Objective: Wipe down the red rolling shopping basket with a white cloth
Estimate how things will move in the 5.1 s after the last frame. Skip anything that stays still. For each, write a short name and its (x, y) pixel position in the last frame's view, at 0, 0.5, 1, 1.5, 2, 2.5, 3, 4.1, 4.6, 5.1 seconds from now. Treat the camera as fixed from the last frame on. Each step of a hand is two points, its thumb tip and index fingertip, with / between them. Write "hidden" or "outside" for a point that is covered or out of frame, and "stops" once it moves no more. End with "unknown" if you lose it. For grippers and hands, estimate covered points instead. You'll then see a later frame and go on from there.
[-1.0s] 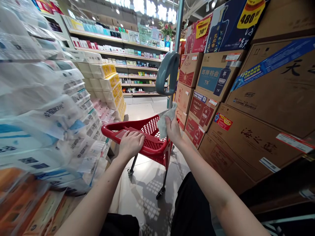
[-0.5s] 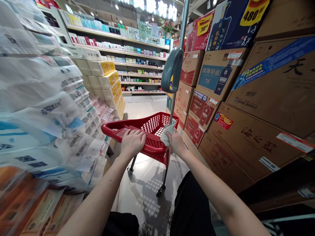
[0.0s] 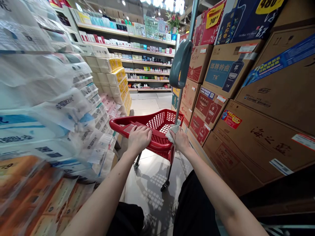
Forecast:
white cloth: (172, 133) (173, 136) (170, 142) (167, 142) (162, 145) (162, 142) (166, 142) (165, 145) (171, 140) (170, 138)
left hand: (151, 132)/(151, 134) (150, 132)/(151, 134) (150, 132)/(151, 135) (151, 132)/(152, 134) (151, 132)/(151, 135) (153, 132)/(153, 135) (157, 133)/(157, 136) (153, 132)/(155, 130) (140, 129)/(140, 132) (142, 130)/(142, 129)
right hand: (170, 130)/(176, 126) (173, 136)/(175, 135) (172, 143)/(169, 139) (175, 142)/(170, 135) (168, 147)/(163, 142) (167, 145)/(165, 144) (169, 137)/(170, 143) (168, 143)/(168, 146) (174, 143)/(173, 143) (169, 139)/(171, 141)

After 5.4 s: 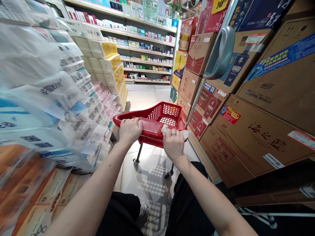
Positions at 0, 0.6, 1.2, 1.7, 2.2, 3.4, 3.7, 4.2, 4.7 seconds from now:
white cloth: (170, 132) (171, 127) (178, 122) (166, 122) (163, 122) (167, 122) (169, 122) (165, 123) (166, 124)
left hand: (141, 122)/(140, 122) (147, 123)/(146, 125) (158, 126)/(154, 121) (157, 127)/(152, 122) (156, 128)/(152, 123) (159, 129)/(155, 123) (155, 127)/(148, 135) (152, 128)/(146, 137) (152, 129)/(146, 137)
right hand: (164, 135)/(167, 132) (170, 127)/(171, 129) (180, 121)/(181, 125) (165, 122)/(165, 122) (162, 123)/(162, 123) (166, 124)/(167, 123) (170, 122)/(168, 122) (164, 125)/(164, 120) (169, 123)/(165, 120)

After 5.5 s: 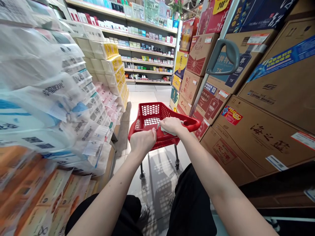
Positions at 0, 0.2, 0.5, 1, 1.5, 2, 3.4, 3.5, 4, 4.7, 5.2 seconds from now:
white cloth: (163, 126) (161, 126) (163, 127) (172, 123) (169, 123) (169, 122) (176, 121) (174, 121) (171, 121) (172, 123) (172, 127)
left hand: (154, 130)/(149, 138) (153, 130)/(148, 138) (153, 130)/(149, 137) (154, 129)/(150, 136) (155, 128)/(150, 135) (157, 129)/(152, 136) (153, 132)/(148, 142) (153, 131)/(147, 141) (156, 132)/(151, 141) (156, 131)/(152, 139) (155, 129)/(153, 128)
right hand: (162, 122)/(163, 126) (160, 122)/(161, 127) (163, 131)/(161, 124) (178, 121)/(177, 123) (170, 127)/(170, 121) (171, 123)/(171, 123) (182, 121)/(174, 119) (179, 121)/(172, 118) (168, 122)/(167, 122) (164, 128)/(163, 129) (164, 137)/(161, 132)

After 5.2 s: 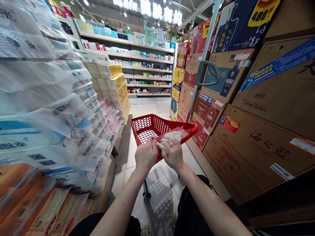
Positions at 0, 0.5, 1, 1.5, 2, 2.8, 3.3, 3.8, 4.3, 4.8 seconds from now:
red rolling shopping basket: (157, 134) (158, 137) (161, 137) (161, 136) (159, 135) (159, 135) (159, 136) (159, 138) (156, 141) (146, 147)
white cloth: (170, 138) (165, 138) (167, 139) (166, 139) (167, 138) (174, 136) (178, 131) (178, 131) (166, 140) (154, 144)
left hand: (155, 141)/(153, 141) (143, 137)/(149, 134) (146, 139)/(152, 139) (148, 139)/(154, 139) (151, 141)/(156, 141) (156, 144)/(160, 146) (161, 149)/(164, 154) (159, 149)/(161, 156) (148, 152)/(150, 161) (132, 157)/(134, 167)
right hand: (163, 149)/(160, 144) (157, 149)/(158, 151) (157, 147)/(160, 150) (157, 149)/(157, 147) (165, 148)/(163, 143) (173, 142)/(170, 137) (181, 133)/(177, 130) (182, 128)/(178, 130) (172, 139)/(170, 141) (160, 146)/(158, 143)

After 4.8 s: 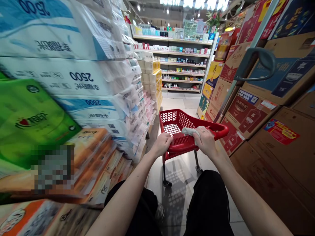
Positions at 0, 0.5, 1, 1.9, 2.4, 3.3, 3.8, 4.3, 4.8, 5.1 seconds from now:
red rolling shopping basket: (183, 132) (177, 133) (176, 130) (180, 127) (182, 126) (181, 127) (180, 128) (179, 128) stops
white cloth: (190, 132) (183, 131) (185, 128) (195, 125) (194, 129) (197, 122) (203, 122) (205, 122) (199, 125) (207, 124)
left hand: (172, 138)/(171, 147) (166, 140)/(166, 149) (167, 138)/(167, 148) (177, 137)/(178, 142) (179, 136)/(176, 143) (180, 136)/(176, 143) (179, 136)/(177, 143) (185, 137)/(182, 144) (188, 138)/(186, 145) (200, 143)/(200, 146)
right hand: (196, 134)/(193, 132) (187, 130)/(187, 132) (190, 125)/(187, 129) (195, 128)/(193, 125) (191, 140)/(191, 132) (201, 118)/(199, 122) (208, 124)/(202, 123) (208, 123)/(204, 120) (199, 128)/(196, 124) (204, 124)/(203, 125)

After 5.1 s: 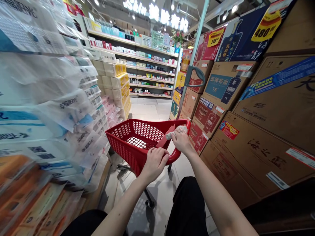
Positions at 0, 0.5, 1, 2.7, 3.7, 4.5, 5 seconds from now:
red rolling shopping basket: (144, 144) (146, 147) (146, 147) (146, 150) (152, 145) stops
left hand: (167, 155)/(169, 158) (161, 155)/(160, 158) (165, 156)/(161, 159) (173, 146)/(174, 138) (179, 139)/(180, 134) (179, 142)/(177, 134) (179, 137)/(178, 130)
right hand: (172, 134)/(172, 135) (181, 135)/(178, 133) (177, 138)/(177, 138) (174, 142)/(172, 139) (185, 132)/(190, 126) (186, 131)/(190, 123) (185, 131)/(188, 124)

